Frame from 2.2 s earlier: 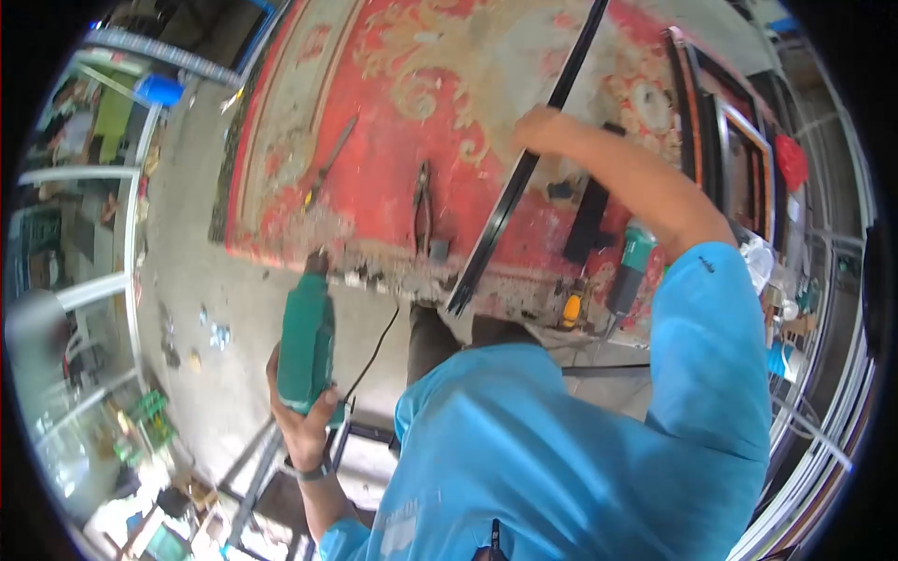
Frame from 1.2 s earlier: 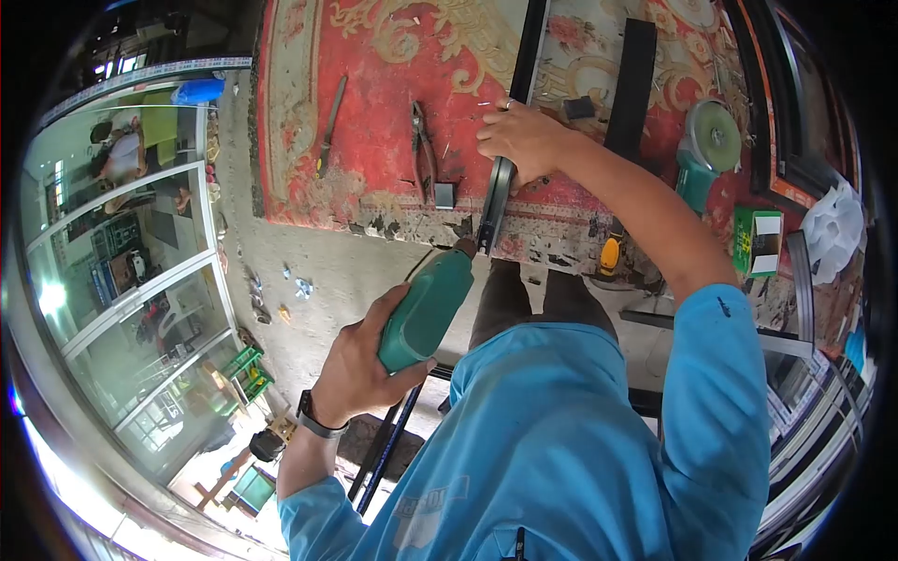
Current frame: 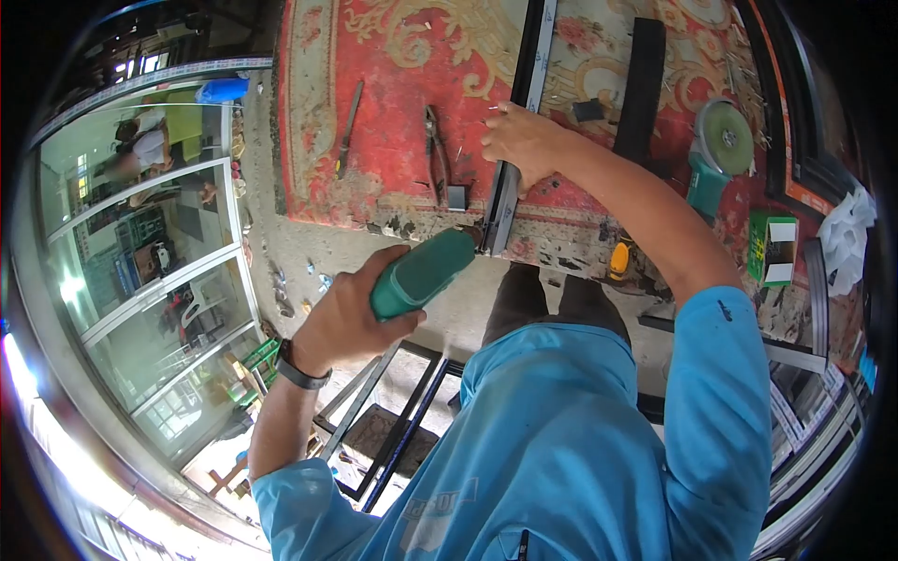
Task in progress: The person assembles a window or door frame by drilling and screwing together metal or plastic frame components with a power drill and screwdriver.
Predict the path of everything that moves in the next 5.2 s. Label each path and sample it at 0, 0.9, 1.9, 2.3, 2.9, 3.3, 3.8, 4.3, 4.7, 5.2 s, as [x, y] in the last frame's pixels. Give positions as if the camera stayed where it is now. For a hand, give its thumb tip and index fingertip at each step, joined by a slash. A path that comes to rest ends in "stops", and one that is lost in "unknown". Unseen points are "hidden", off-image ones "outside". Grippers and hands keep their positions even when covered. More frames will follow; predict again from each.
green power drill: [425, 272] [427, 275] [446, 311] [427, 304] [430, 292] [423, 296] [443, 310] [423, 314] [419, 306] [411, 299]
left hand: [417, 317]/[406, 250] [426, 318]/[411, 259] [440, 356]/[418, 302] [422, 353]/[404, 292] [426, 336]/[407, 276] [419, 340]/[399, 286] [437, 348]/[417, 301] [423, 359]/[398, 305] [414, 351]/[396, 291] [412, 344]/[393, 280]

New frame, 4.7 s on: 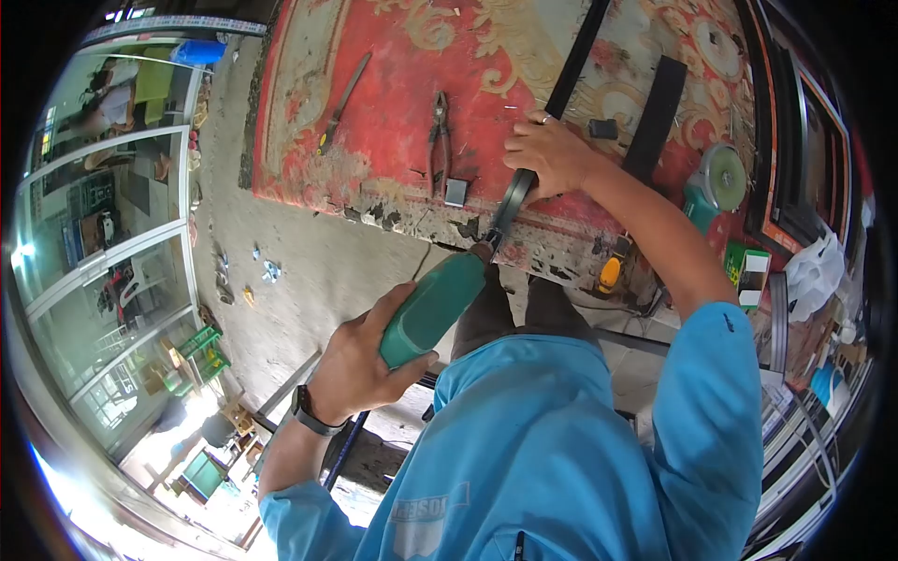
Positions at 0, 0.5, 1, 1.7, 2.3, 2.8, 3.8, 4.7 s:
green power drill: [435, 306] [438, 300] [442, 299] [450, 298] [449, 299] [451, 288] [446, 298] [454, 290]
left hand: [427, 357]/[408, 287] [422, 349]/[405, 274] [426, 347]/[411, 275] [438, 350]/[419, 265] [434, 351]/[417, 268] [439, 333]/[427, 256] [432, 349]/[415, 268] [442, 338]/[424, 251]

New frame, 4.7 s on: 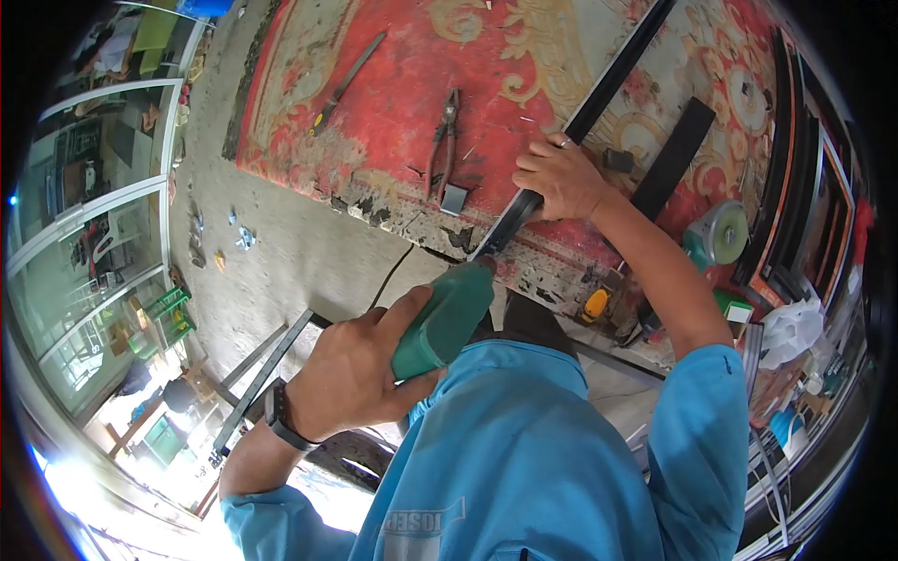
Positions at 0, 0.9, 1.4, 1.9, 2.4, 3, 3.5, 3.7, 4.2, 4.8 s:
green power drill: [446, 318] [451, 310] [481, 287] [480, 288] [495, 295] [310, 249] [368, 128] [379, 137] stops
red-handled pliers: [445, 139] [445, 139] [445, 139] [445, 139] [445, 139] [445, 139] [445, 139] [455, 106] [392, 155] [445, 299]
left hand: [433, 374]/[424, 283] [432, 366]/[428, 284] [458, 335]/[458, 257] [457, 336]/[455, 259] [476, 340]/[473, 268] [278, 331]/[320, 257] [396, 168]/[376, 125] [463, 143]/[450, 104] [390, 187]/[387, 158] [437, 326]/[435, 297]

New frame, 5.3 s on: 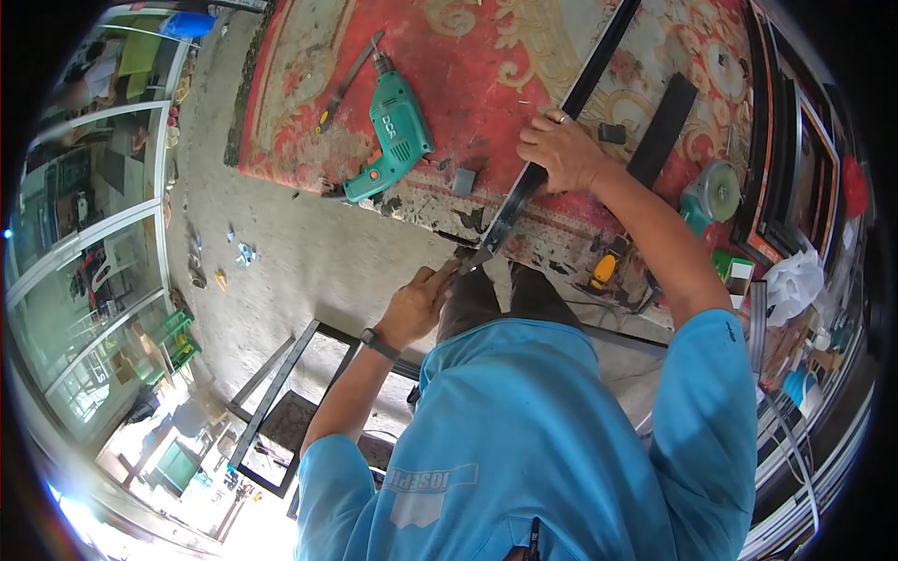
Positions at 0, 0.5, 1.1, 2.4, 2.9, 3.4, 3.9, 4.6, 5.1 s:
red-handled pliers: [460, 272] [461, 268] [459, 268] [493, 81] stops
metal file with yellow and black handle: [348, 83] [348, 83] [348, 83] [355, 69] [460, 272] [487, 255] [498, 240] stops
left hand: [447, 292]/[452, 262] [449, 290]/[440, 286] [446, 285]/[437, 283] [351, 94]/[340, 76] [439, 308]/[447, 272] [484, 283]/[487, 267] [497, 262]/[502, 234] [502, 261]/[507, 241] [498, 268]/[504, 249]
right hand: [535, 187]/[531, 158] [543, 177]/[533, 161] [544, 176]/[534, 161] [581, 266]/[605, 233] [531, 207]/[502, 168] [523, 202]/[518, 183] [523, 206]/[519, 184] [526, 201]/[515, 183] [522, 198]/[521, 182]

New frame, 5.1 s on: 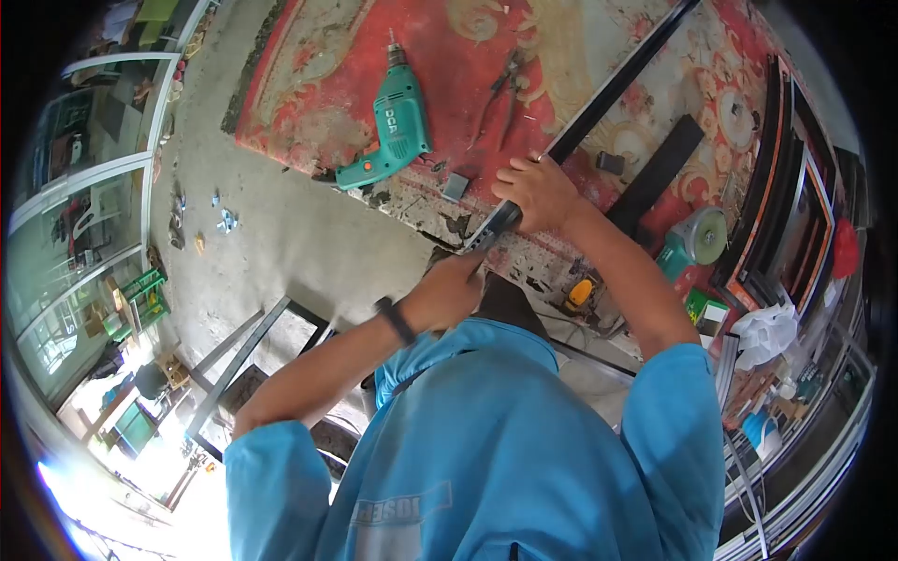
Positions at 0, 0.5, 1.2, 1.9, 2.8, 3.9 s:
long black aluminium frame profile: [585, 121] [583, 122] [586, 118] [615, 123] [594, 126] [602, 119]
metal file with yellow and black handle: [484, 251] [476, 257] [470, 265] [588, 262] [472, 267] [490, 248]
left hand: [476, 279]/[485, 260] [469, 287]/[480, 263] [457, 299]/[466, 269] [530, 237]/[558, 211] [567, 213]/[567, 196] [576, 202]/[569, 192]
right hand: [511, 213]/[513, 197] [514, 220]/[506, 200] [516, 223]/[506, 196] [556, 267]/[555, 243] [461, 278]/[470, 262] [472, 269]/[472, 256]

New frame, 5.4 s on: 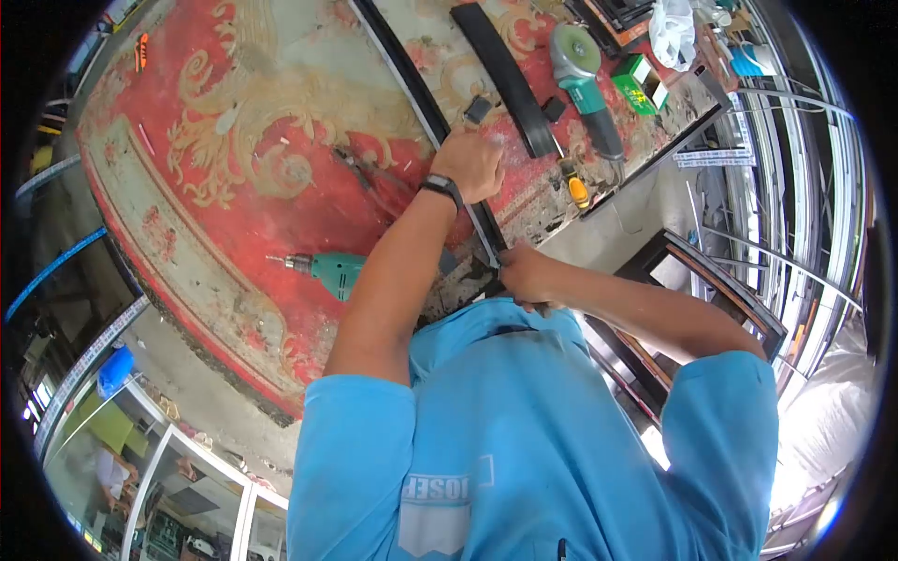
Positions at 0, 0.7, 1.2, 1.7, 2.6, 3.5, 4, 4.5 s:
long black aluminium frame profile: [427, 108] [436, 103] [447, 99] [445, 93] [450, 111] [466, 85] [575, 112] [551, 250]
metal file with yellow and black handle: [500, 261] [535, 269] [505, 265] [495, 267] [517, 289] [513, 165] stops
left hand: [497, 170]/[484, 171] [503, 162]/[493, 164] [505, 163]/[498, 162] [502, 163]/[492, 162] [500, 163]/[493, 161] [485, 184]/[462, 170] [551, 198]/[485, 154] [541, 411]/[487, 374]
right hand: [509, 285]/[502, 285] [552, 294]/[539, 271] [513, 289]/[500, 266] [513, 291]/[500, 267] [533, 319]/[527, 288] [498, 268]/[488, 223] [623, 276]/[560, 257] [523, 136]/[534, 91]

